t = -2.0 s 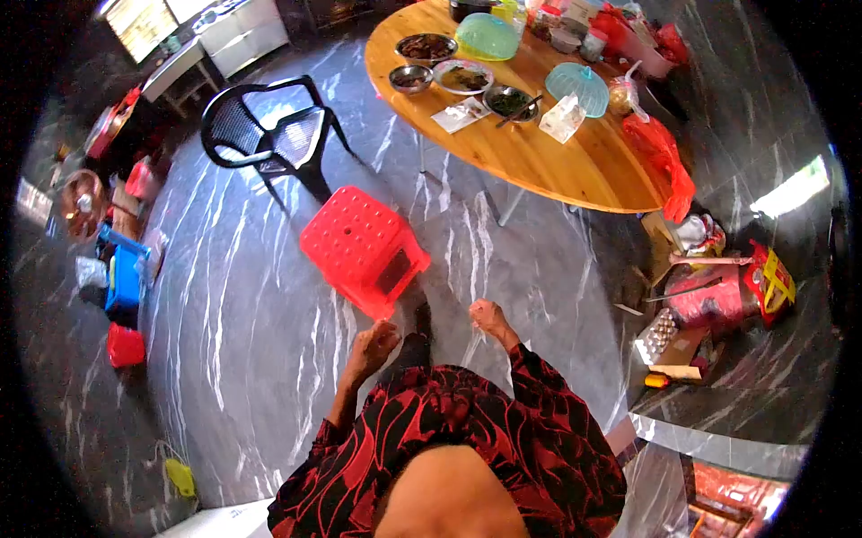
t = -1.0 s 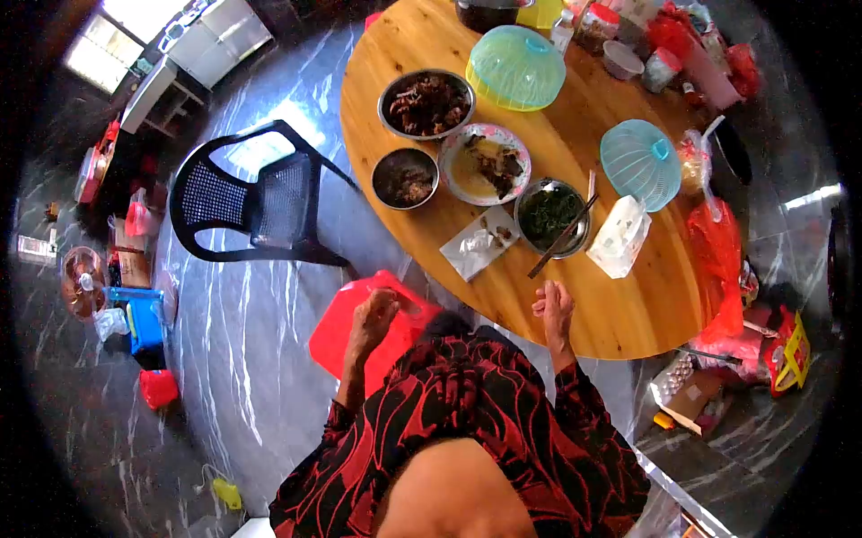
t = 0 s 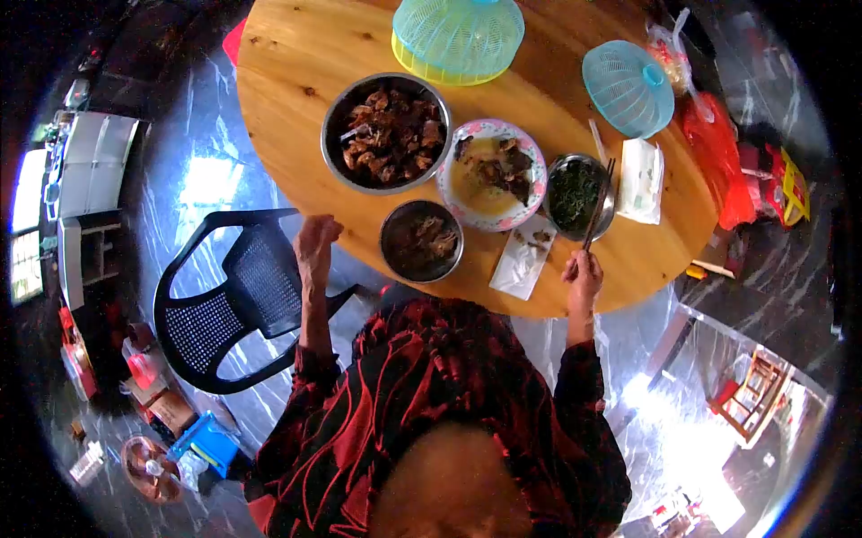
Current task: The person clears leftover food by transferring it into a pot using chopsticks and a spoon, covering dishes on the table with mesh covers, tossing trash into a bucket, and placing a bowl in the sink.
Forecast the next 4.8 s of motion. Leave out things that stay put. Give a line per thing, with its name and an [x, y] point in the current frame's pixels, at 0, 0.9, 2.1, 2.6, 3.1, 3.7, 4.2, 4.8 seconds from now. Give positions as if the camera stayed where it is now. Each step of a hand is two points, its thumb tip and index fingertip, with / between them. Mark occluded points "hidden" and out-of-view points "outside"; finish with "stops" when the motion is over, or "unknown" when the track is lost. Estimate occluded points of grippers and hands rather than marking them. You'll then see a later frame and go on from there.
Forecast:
pair of dark wooden chopsticks: [597, 213] [326, 249] [548, 245] [513, 213] [399, 160] [353, 173] [354, 173] [524, 213]
left hand: [330, 221]/[332, 219] [327, 249]/[339, 252] [333, 166]/[328, 167] stops
right hand: [584, 251]/[575, 256] [368, 367]/[377, 314] [559, 250]/[553, 243] [524, 231]/[523, 217] [389, 159]/[387, 149] [369, 200]/[361, 189] [359, 203]/[350, 192] [531, 218]/[528, 210]

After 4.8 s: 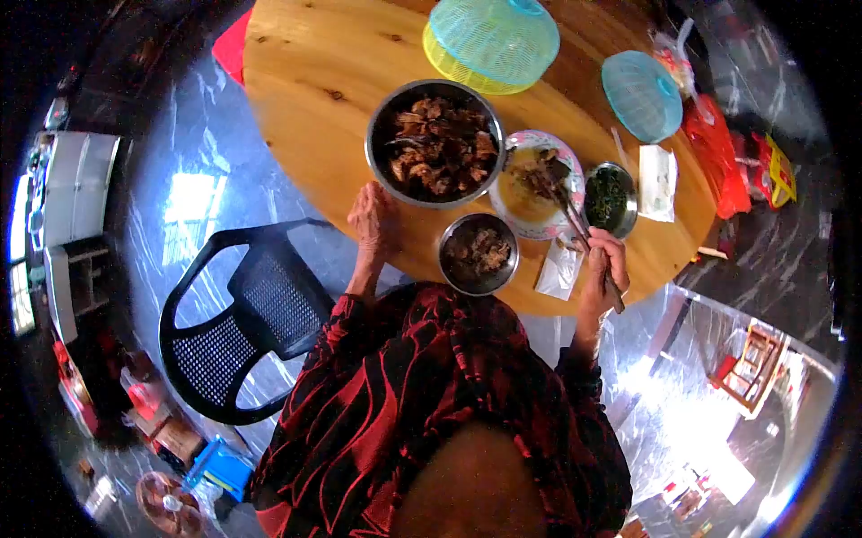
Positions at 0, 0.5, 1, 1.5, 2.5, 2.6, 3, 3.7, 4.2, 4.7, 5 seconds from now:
pair of dark wooden chopsticks: [586, 242] [596, 250] [586, 243] [600, 221] [575, 217] [586, 221] [589, 247] [592, 236] [580, 311] [538, 322] [561, 336]
left hand: [386, 191]/[380, 195] [388, 193]/[383, 195] [390, 194]/[384, 194] [386, 192]/[379, 193] [387, 193]/[382, 195] [388, 193]/[383, 195] [391, 196]/[385, 196] [388, 191]/[382, 193] [387, 209]/[378, 207] [458, 277]/[460, 247] [460, 287]/[470, 263]
right hand: [597, 247]/[594, 241] [604, 257]/[605, 250] [600, 247]/[597, 241] [611, 225]/[610, 216] [578, 207]/[576, 201] [592, 215]/[589, 210] [602, 247]/[599, 241] [602, 240]/[600, 234] [596, 301]/[590, 295] [535, 332]/[535, 323] [571, 340]/[572, 333]

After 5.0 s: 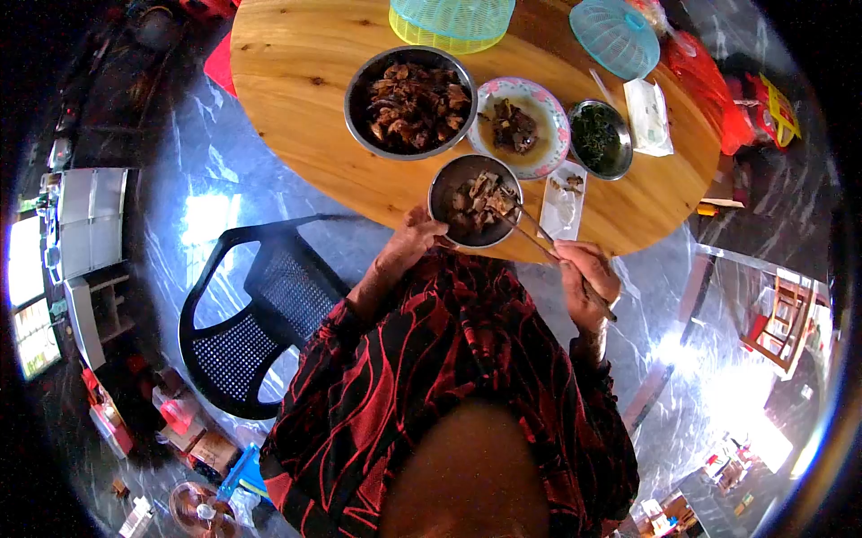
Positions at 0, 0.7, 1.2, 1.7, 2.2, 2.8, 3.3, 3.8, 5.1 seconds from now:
pair of dark wooden chopsticks: [552, 256] [593, 285] [578, 182] [336, 129] [166, 112] [102, 118] [83, 115] [95, 79] [81, 83]
small steel bowl: [475, 200] [477, 219] [323, 196] [184, 237] [138, 226] [100, 194] [81, 183] [62, 142] hidden
left hand: [445, 228]/[455, 205] [439, 246]/[454, 212] [325, 248]/[324, 220] [195, 262]/[199, 250] [147, 246]/[147, 236] [103, 201]/[107, 197] [84, 186]/[86, 185] [63, 149]/[65, 144] unknown
right hand: [565, 260]/[563, 249] [661, 328]/[639, 299] [649, 192]/[630, 183] [386, 75]/[369, 89] [170, 75]/[167, 87] [103, 93]/[100, 102] [84, 95]/[81, 104] [97, 63]/[95, 69] [82, 72]/[81, 76]

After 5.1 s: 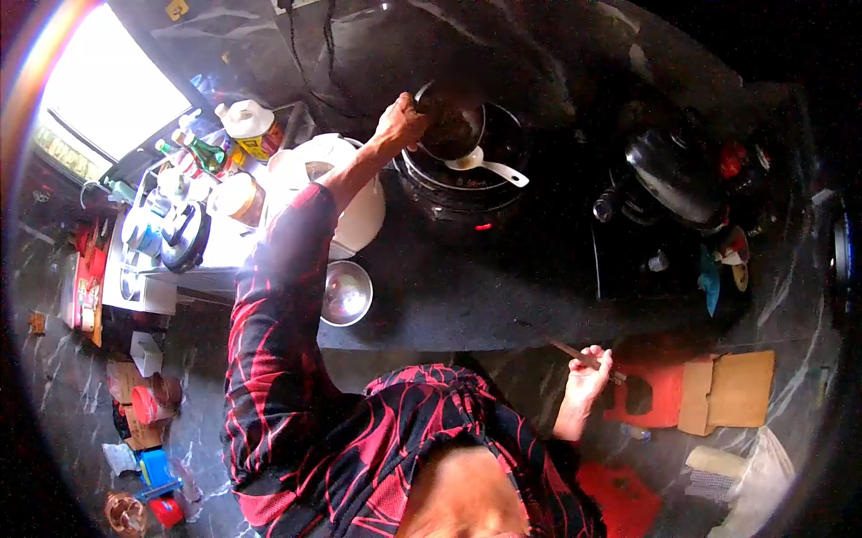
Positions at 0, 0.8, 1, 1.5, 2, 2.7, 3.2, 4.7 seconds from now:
pair of dark wooden chopsticks: [572, 352] [572, 332] [568, 301] [419, 295] [409, 312] [430, 326] [434, 327] [553, 337]
small steel bowl: [448, 121] [464, 94] [444, 98] [386, 290] [407, 300] [418, 309] [419, 302] [530, 331]
white plastic ladle spoon: [485, 165] [485, 165] [485, 165] [485, 165] [485, 165] [492, 171] [484, 149] [576, 330]
left hand: [428, 113]/[416, 112] [449, 102]/[441, 77] [412, 108]/[405, 105] [385, 293]/[404, 279] [408, 309]/[413, 286] [425, 308]/[418, 308] [426, 304]/[422, 302] [405, 307]/[392, 313]
right hand: [616, 353]/[600, 351] [617, 325]/[598, 320] [600, 341]/[598, 311] [398, 336]/[396, 312] [424, 359]/[404, 345] [504, 175]/[513, 167] [513, 184]/[512, 181] [487, 306]/[486, 301]

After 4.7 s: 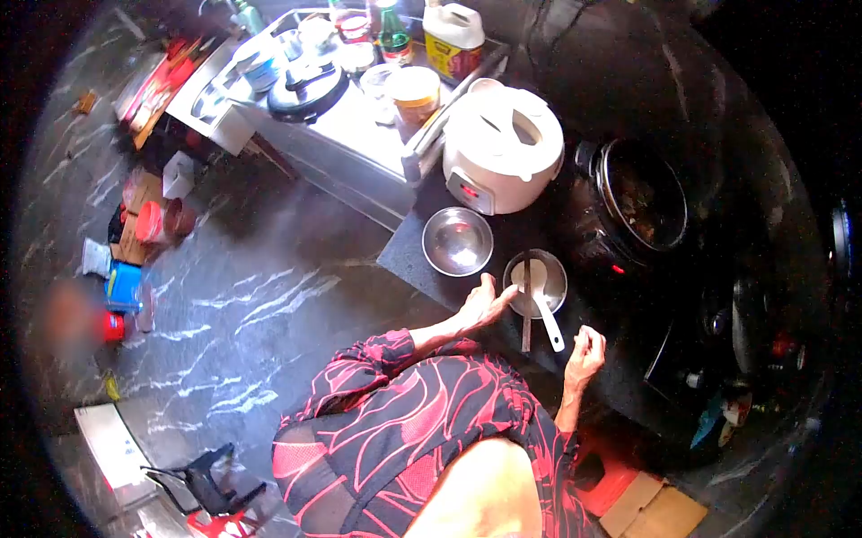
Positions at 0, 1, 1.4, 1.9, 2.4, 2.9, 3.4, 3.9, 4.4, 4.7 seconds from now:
black and steel pressure cooker lid: [307, 89] [307, 89] [307, 89] [434, 124] [432, 148] [754, 323] [750, 317] [732, 308] stops
white rice cooker lid: [510, 129] [510, 129] [510, 129] [510, 129] [510, 129] [510, 129] [510, 129] [510, 129] [510, 129] [626, 235]
left hand: [515, 290]/[492, 287] [403, 266]/[404, 268] [367, 234]/[371, 238] [342, 258]/[346, 258] [362, 257]/[364, 258] [415, 220]/[418, 222] [397, 227]/[400, 228] [384, 231]/[386, 233] [400, 233]/[402, 236] [405, 240]/[407, 242]
right hand: [583, 332]/[582, 328] [572, 330]/[574, 319] [445, 274]/[456, 246] [421, 118]/[437, 96] [435, 139]/[448, 110] [771, 313]/[809, 280] [763, 302]/[782, 298] [742, 301]/[762, 291] [748, 284]/[768, 275] [607, 292]/[626, 268]

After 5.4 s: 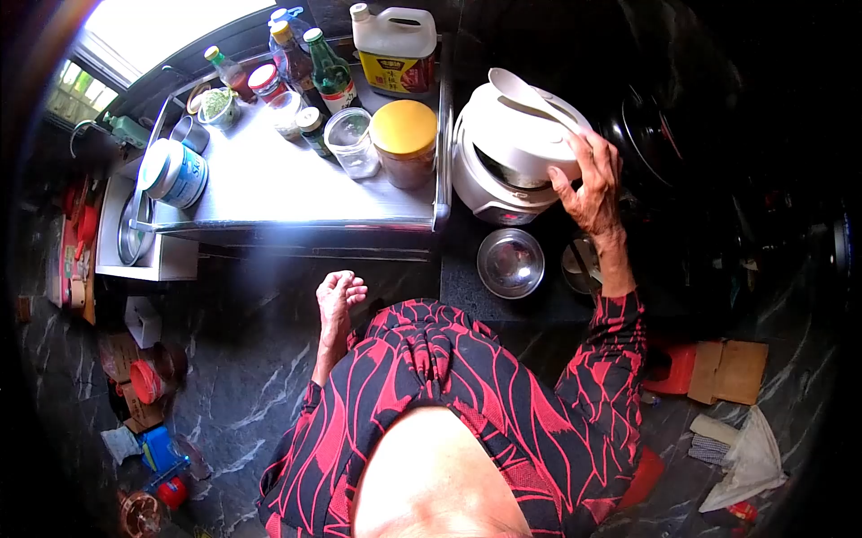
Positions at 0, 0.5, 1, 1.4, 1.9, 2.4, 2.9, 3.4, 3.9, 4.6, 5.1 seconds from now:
white rice paddle: [528, 98] [538, 96] [527, 135] [566, 31] outside outside outside [529, 138] [597, 97] [538, 126] [501, 138]
white rice cooker lid: [525, 126] [529, 132] [525, 139] [530, 140] [531, 146] [529, 145] [538, 147] [532, 169] [561, 140] [535, 147] [524, 148]
left hand: [348, 273]/[351, 275] [370, 243]/[372, 242] [486, 227]/[495, 181] [501, 242]/[515, 199] [503, 245]/[519, 204] [503, 238]/[519, 203] [505, 237]/[524, 201] [513, 214]/[531, 184] [533, 149]/[552, 119] [492, 228]/[513, 191] [485, 242]/[500, 202]
right hand: [553, 169]/[571, 133] [570, 127]/[574, 113] [564, 181]/[565, 159] [605, 62]/[603, 63] outside outside outside [556, 157]/[561, 144] [611, 136]/[617, 125] [572, 159]/[576, 145] [527, 172]/[533, 155]

